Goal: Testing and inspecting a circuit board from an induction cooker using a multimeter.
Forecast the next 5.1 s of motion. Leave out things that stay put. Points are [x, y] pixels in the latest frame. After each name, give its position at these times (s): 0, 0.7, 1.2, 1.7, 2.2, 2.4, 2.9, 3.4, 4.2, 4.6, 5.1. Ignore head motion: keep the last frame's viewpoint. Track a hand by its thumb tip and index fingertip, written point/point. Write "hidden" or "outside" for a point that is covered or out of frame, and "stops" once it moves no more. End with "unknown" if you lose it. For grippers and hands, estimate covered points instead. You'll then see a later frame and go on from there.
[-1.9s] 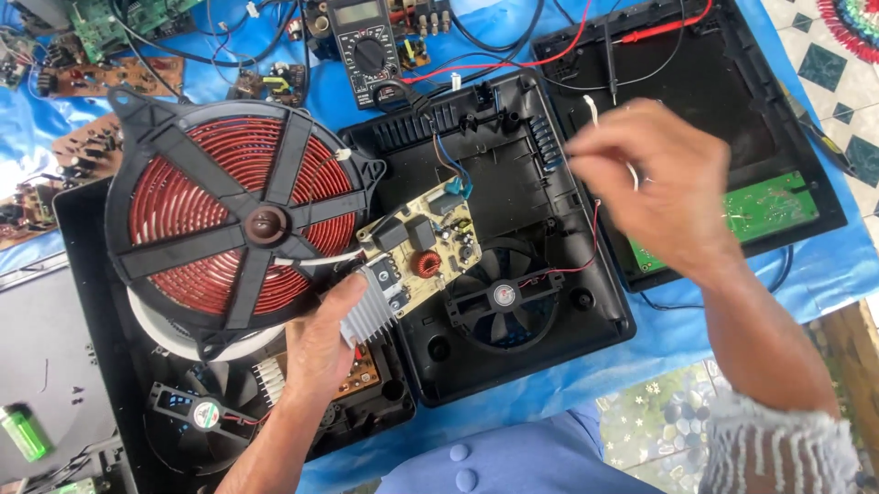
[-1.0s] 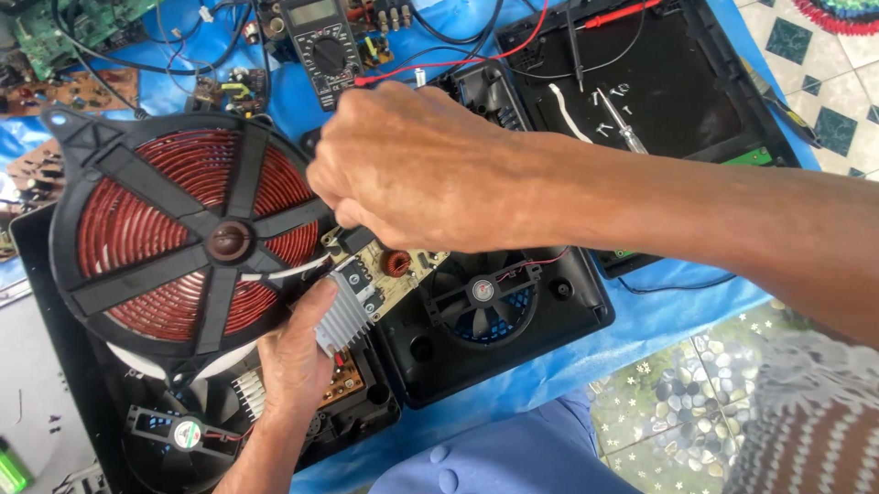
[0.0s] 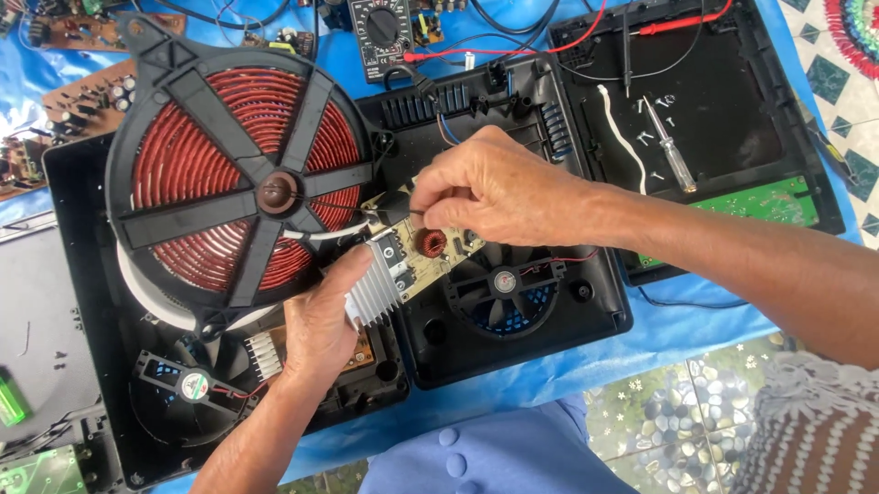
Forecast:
yellow circuit board with heatsink: [412, 255] [406, 262] [411, 259] [410, 264] [417, 260] [413, 259] [417, 250] [423, 246] [431, 244] [437, 255] [444, 264]
copper induction coil in black frame: [277, 192] [282, 214] [300, 221] [271, 211] [278, 213] [273, 213] [270, 207] [275, 196] [277, 197] [280, 230] [294, 246]
red fan wire with white connector: [580, 259] [580, 259] [580, 259] [580, 259] [580, 259] [580, 259] [580, 259] [601, 246] [614, 265] [557, 289] [549, 281]
black coil sensor wire with white plug: [354, 207] [356, 226] [372, 231] [340, 204] [337, 183] [328, 184] stops
left hand: [385, 247]/[350, 202] [378, 258]/[342, 225] [365, 257]/[339, 234] [354, 264]/[345, 266] [365, 262]/[337, 224] [358, 263]/[341, 240] [357, 257]/[344, 243] [365, 253]/[344, 224] [370, 255]/[358, 239] [374, 273]/[373, 269] [377, 282]/[386, 281]
right hand: [425, 216]/[410, 226] [414, 254]/[397, 248] [420, 249]/[407, 241] [394, 207]/[401, 209] [406, 184]/[429, 188] [455, 194]/[460, 171] [587, 199]/[611, 198] [599, 211]/[598, 209] [606, 228]/[607, 218] [541, 240]/[524, 232] [530, 227]/[528, 217]

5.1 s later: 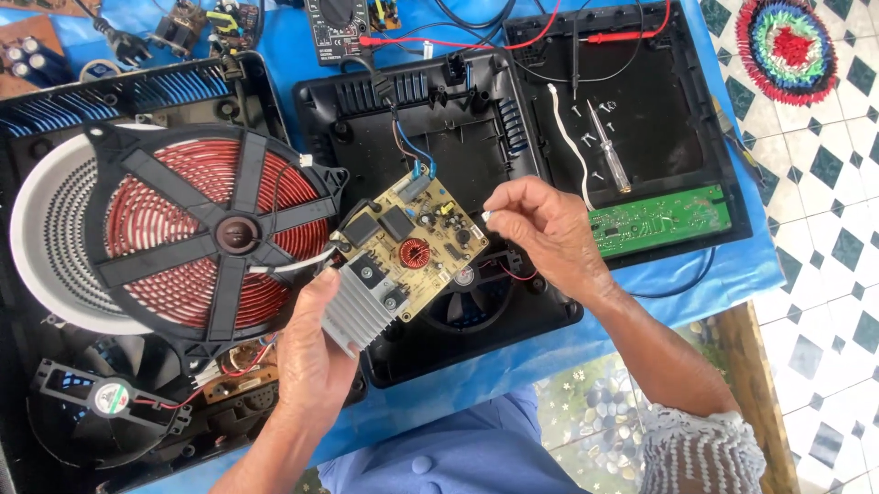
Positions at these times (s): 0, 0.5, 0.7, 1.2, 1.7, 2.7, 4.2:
yellow circuit board with heatsink: [402, 257] [393, 257] [391, 256] [388, 266] [388, 270] [392, 268] [388, 262]
red fan wire with white connector: [514, 269] [517, 279] [518, 280] [514, 280] [511, 278] [514, 276] [498, 284]
left hand: [331, 275]/[340, 275] [318, 269]/[326, 265] [315, 270]/[325, 265] [329, 299]/[336, 286] [323, 319]/[340, 288] [332, 322]/[338, 304] [306, 335]/[324, 305]
right hand: [490, 219]/[488, 208] [488, 215]/[490, 205] [492, 216]/[494, 206] [487, 225]/[488, 214] [482, 226]/[483, 212] [486, 216]/[481, 210] [477, 219]/[473, 219]

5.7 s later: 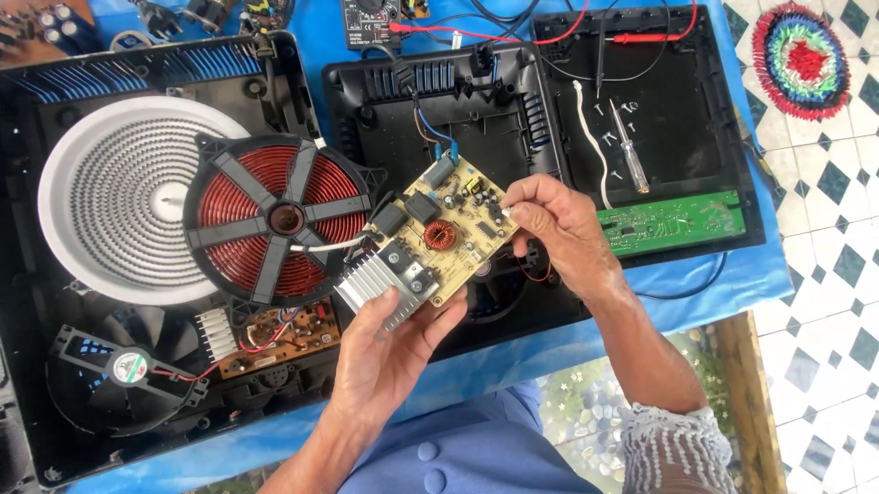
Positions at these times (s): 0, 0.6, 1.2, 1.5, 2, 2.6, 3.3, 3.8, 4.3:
yellow circuit board with heatsink: [430, 243] [428, 238] [425, 243] [425, 243] [423, 243] [423, 246] [416, 247] [417, 255] [420, 255]
red fan wire with white connector: [537, 276] [550, 265] [549, 255] [549, 252] [547, 244] [545, 247] [541, 249] [539, 262] [542, 262]
left hand: [393, 292]/[421, 264] [402, 292]/[417, 249] [403, 290]/[428, 253] [404, 290]/[429, 252] [402, 291]/[435, 262] [401, 295]/[429, 274] [375, 302]/[429, 267] [442, 305]/[419, 245] [472, 267]/[468, 238]
right hand: [512, 209]/[504, 209] [510, 200]/[504, 196] [493, 196]/[484, 195] [490, 194]/[483, 191] [482, 191]/[475, 196] [478, 198]/[474, 202] [479, 190]/[471, 193] [482, 200]/[473, 200] [481, 201]/[476, 198]

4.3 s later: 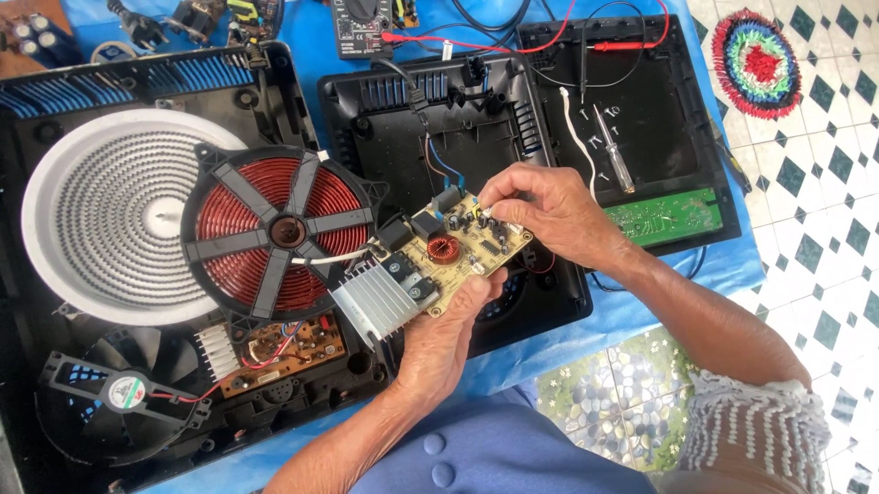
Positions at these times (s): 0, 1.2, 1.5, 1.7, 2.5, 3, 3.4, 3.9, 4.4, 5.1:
red fan wire with white connector: [549, 263] [473, 226] [471, 223] [471, 221] [471, 219] [472, 213] [465, 216] hidden hidden hidden
left hand: [485, 271]/[477, 243] [471, 280]/[475, 244] [469, 275]/[476, 243] [470, 276]/[483, 244] [471, 279]/[488, 248] [462, 279]/[468, 237] [455, 269]/[473, 241] [459, 269]/[472, 237] stops
right hand: [487, 206]/[481, 203] [477, 207]/[474, 220] [476, 201]/[472, 217] [475, 199]/[470, 215] [473, 199]/[467, 215] [475, 197]/[466, 207] [469, 193]/[463, 211] [473, 194]/[467, 211] [476, 195]/[472, 211] [473, 195]/[479, 211]

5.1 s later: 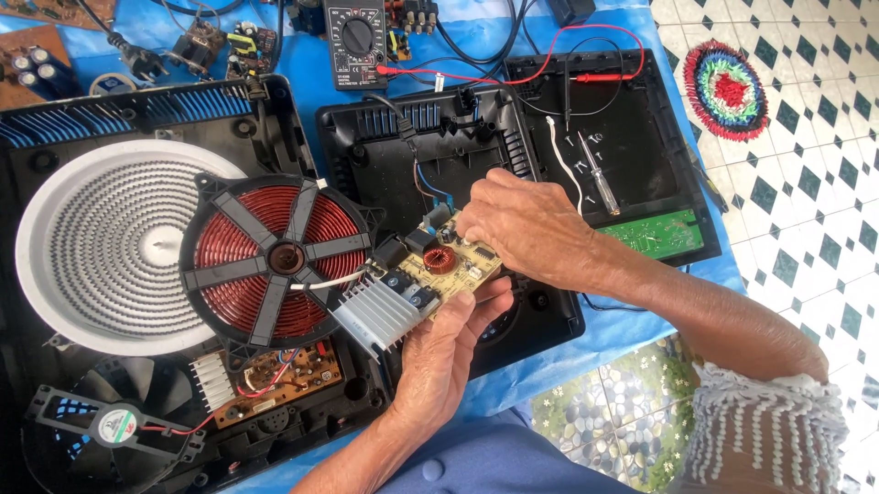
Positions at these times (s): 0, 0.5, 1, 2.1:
left hand: [466, 293]/[471, 257] [466, 291]/[471, 256] [468, 292]/[471, 253] [478, 307]/[476, 259]
right hand: [470, 219]/[476, 234] [474, 218]/[473, 236] [467, 219]/[470, 240] [486, 211]/[482, 226]

